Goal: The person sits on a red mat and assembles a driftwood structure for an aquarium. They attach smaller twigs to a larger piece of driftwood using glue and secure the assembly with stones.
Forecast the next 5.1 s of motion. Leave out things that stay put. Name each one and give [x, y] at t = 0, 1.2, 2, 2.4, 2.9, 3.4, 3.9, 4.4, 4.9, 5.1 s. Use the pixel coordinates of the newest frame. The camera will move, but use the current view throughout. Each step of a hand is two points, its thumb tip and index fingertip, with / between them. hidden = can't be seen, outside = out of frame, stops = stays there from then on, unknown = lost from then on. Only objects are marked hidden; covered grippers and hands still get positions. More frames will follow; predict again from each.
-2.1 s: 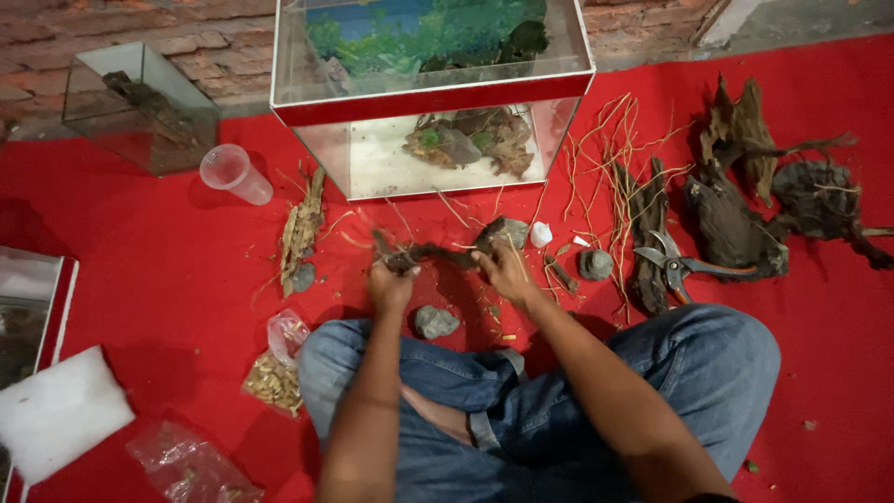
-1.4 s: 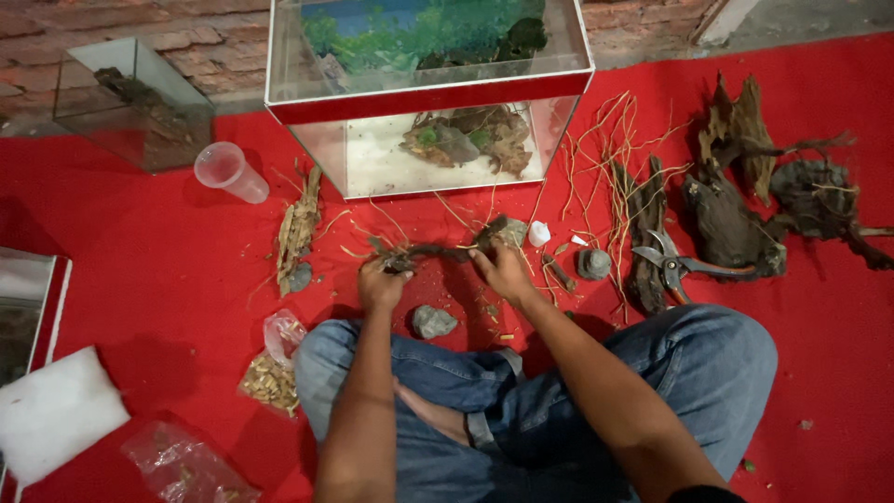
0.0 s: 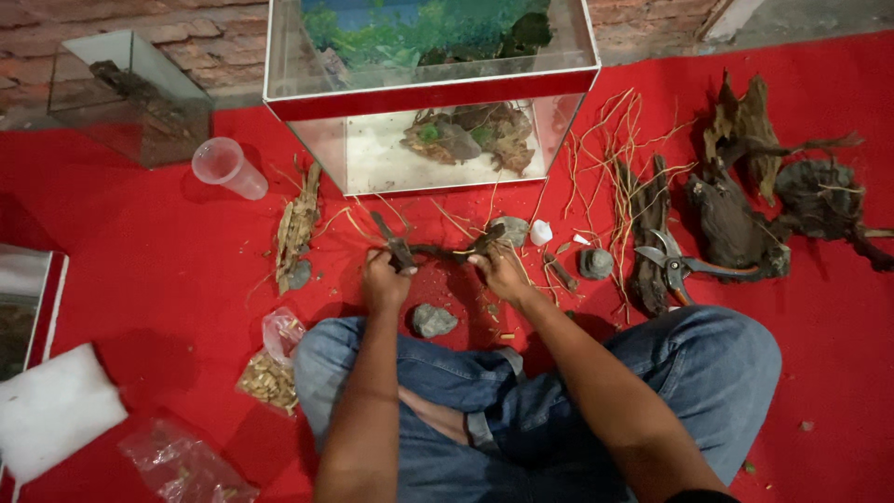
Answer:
large dark driftwood branch with twigs and stone base: [461, 253] [457, 254] [453, 256] [455, 255] [457, 256] [454, 253] [448, 249] stops
small driftwood piece with thin twigs: [395, 249] [385, 253] stops
right hand: [468, 257]/[477, 257] [464, 259]/[476, 260] [461, 262]/[472, 261] [461, 263]/[473, 260] [465, 272]/[479, 252] [463, 255]/[472, 258] [456, 254]/[465, 248] [451, 253]/[460, 244] stops

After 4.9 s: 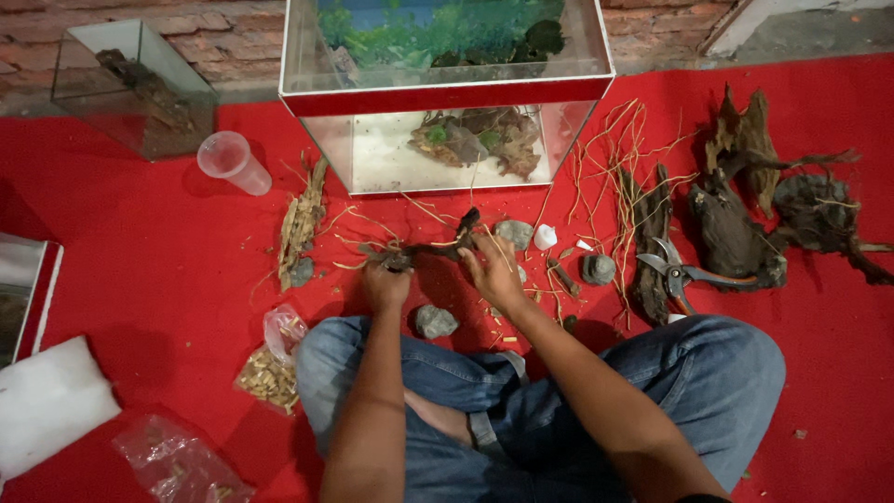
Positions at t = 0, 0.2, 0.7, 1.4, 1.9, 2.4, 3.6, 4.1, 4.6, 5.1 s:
large dark driftwood branch with twigs and stone base: [453, 249] [452, 248] [452, 247] [453, 246] [454, 245] [453, 244] [506, 254] stops
right hand: [460, 252]/[468, 242] [459, 251]/[466, 240] [459, 250]/[465, 239] [460, 251]/[467, 242] [460, 251]/[467, 241] [459, 250]/[468, 246] [516, 257]/[526, 252] stops

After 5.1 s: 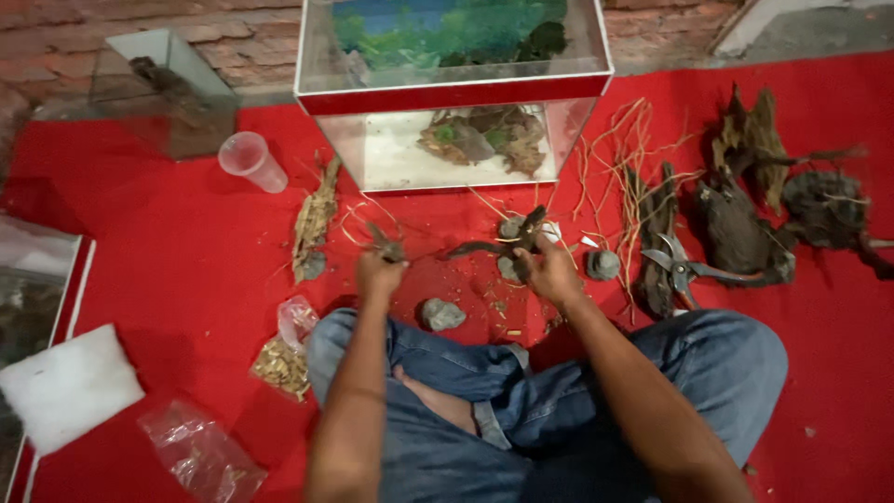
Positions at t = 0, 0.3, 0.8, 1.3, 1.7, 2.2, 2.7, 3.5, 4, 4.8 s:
large dark driftwood branch with twigs and stone base: [508, 247] [514, 248] [529, 250] [539, 247] [529, 243] [514, 251] [513, 256] [513, 254] [510, 257] [517, 252]
small driftwood piece with thin twigs: [384, 246] [386, 250] [399, 262] [394, 269] stops
left hand: [405, 264]/[397, 257] [385, 289]/[364, 275] [390, 285]/[374, 284] [543, 288]/[520, 257] [530, 270]/[520, 244] [475, 286]/[469, 261] [456, 268]/[456, 259] [460, 271]/[458, 262] [467, 270]/[465, 251] [487, 260]/[495, 251]
right hand: [518, 253]/[525, 247] [523, 249]/[529, 244] [541, 253]/[548, 250] [542, 258]/[546, 257] [534, 259]/[543, 258] [526, 261]/[536, 254] [520, 272]/[524, 264] [527, 264]/[525, 260] [521, 266]/[527, 270] [515, 275]/[525, 263]

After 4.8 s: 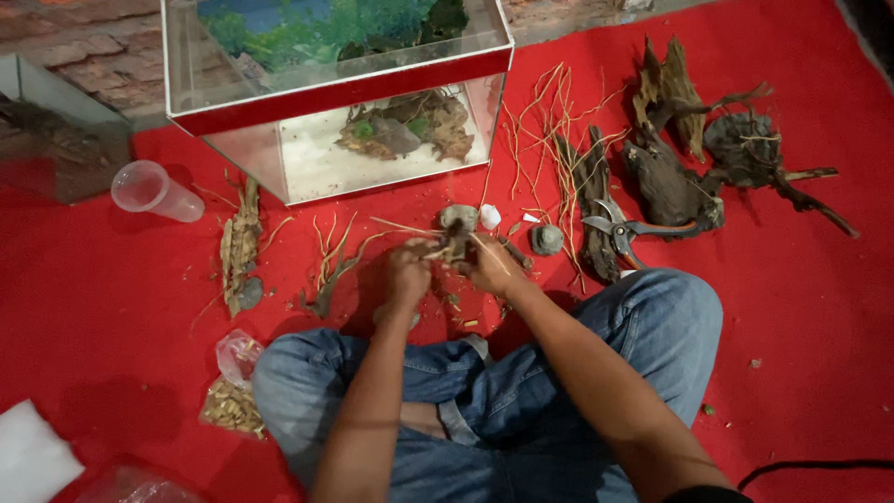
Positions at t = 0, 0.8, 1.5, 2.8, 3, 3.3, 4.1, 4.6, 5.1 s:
large dark driftwood branch with twigs and stone base: [453, 245] [425, 235] [442, 237] [442, 235] [443, 235] [439, 237] [394, 215] [375, 216] [367, 224]
left hand: [425, 257]/[432, 247] [420, 250]/[419, 240] [424, 254]/[426, 250] [430, 256]/[428, 237] [432, 254]/[432, 241] [432, 255]/[432, 241] [417, 237]/[416, 230] [414, 237]/[412, 219] [397, 278]/[387, 249]
right hand: [453, 270]/[461, 255] [434, 276]/[451, 245] [436, 255]/[442, 249] [437, 255]/[440, 246] [438, 261]/[443, 246] [430, 280]/[440, 241] [437, 261]/[439, 213] [423, 265]/[429, 210] [408, 287]/[415, 222]

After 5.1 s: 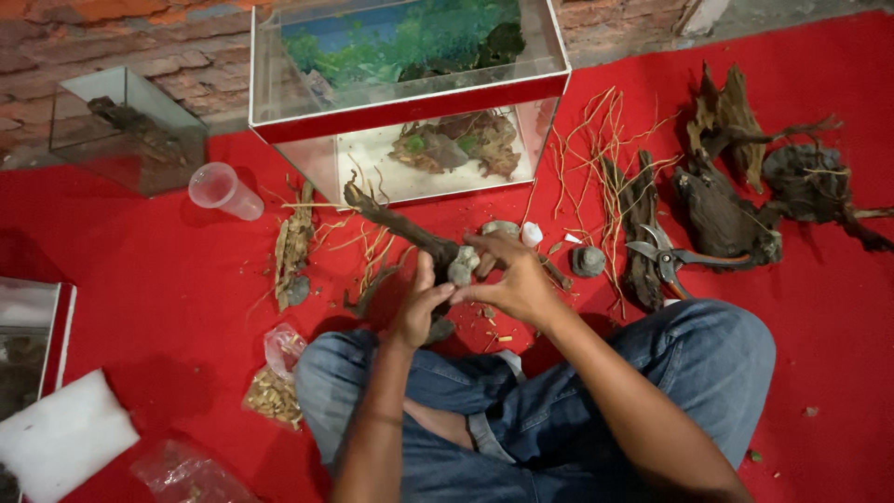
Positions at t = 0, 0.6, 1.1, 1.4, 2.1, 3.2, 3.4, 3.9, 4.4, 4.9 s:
large dark driftwood branch with twigs and stone base: [416, 235] [410, 232] [409, 234] [405, 233] [393, 225] [387, 226] [387, 227] [390, 222] [396, 213] [409, 204]
left hand: [439, 288]/[431, 260] [463, 316]/[436, 254] [459, 299]/[429, 249] [454, 300]/[425, 249] [473, 301]/[440, 266] [464, 314]/[433, 255] [467, 316]/[434, 260] [458, 312]/[419, 239] [459, 298]/[424, 237] [485, 304]/[439, 224]
right hand: [454, 298]/[465, 237] [451, 319]/[457, 248] [436, 326]/[449, 255] [433, 326]/[447, 252] [478, 287]/[462, 251] [442, 316]/[443, 262] [445, 314]/[443, 262] [449, 305]/[445, 248] [455, 305]/[451, 245] [449, 299]/[461, 240]

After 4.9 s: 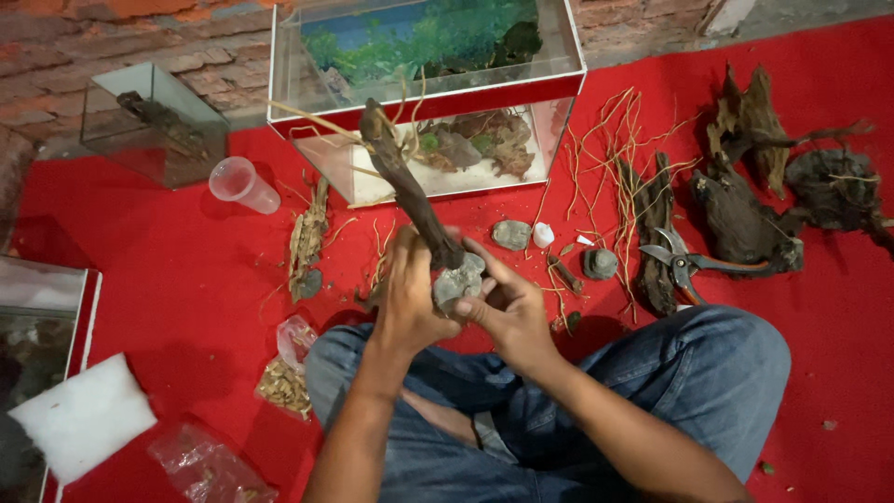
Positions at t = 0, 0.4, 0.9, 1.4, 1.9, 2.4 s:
large dark driftwood branch with twigs and stone base: [416, 204] [434, 199] [437, 199] [441, 195] [426, 196] [412, 201]
left hand: [489, 305]/[446, 224] [483, 307]/[445, 231] [474, 296]/[446, 236] [488, 278]/[442, 226] [483, 284]/[461, 247] [470, 295]/[443, 246]
right hand: [454, 299]/[468, 242] [447, 297]/[463, 229] [448, 300]/[467, 245] [445, 298]/[473, 244] [441, 308]/[464, 245] [520, 253]/[465, 256]

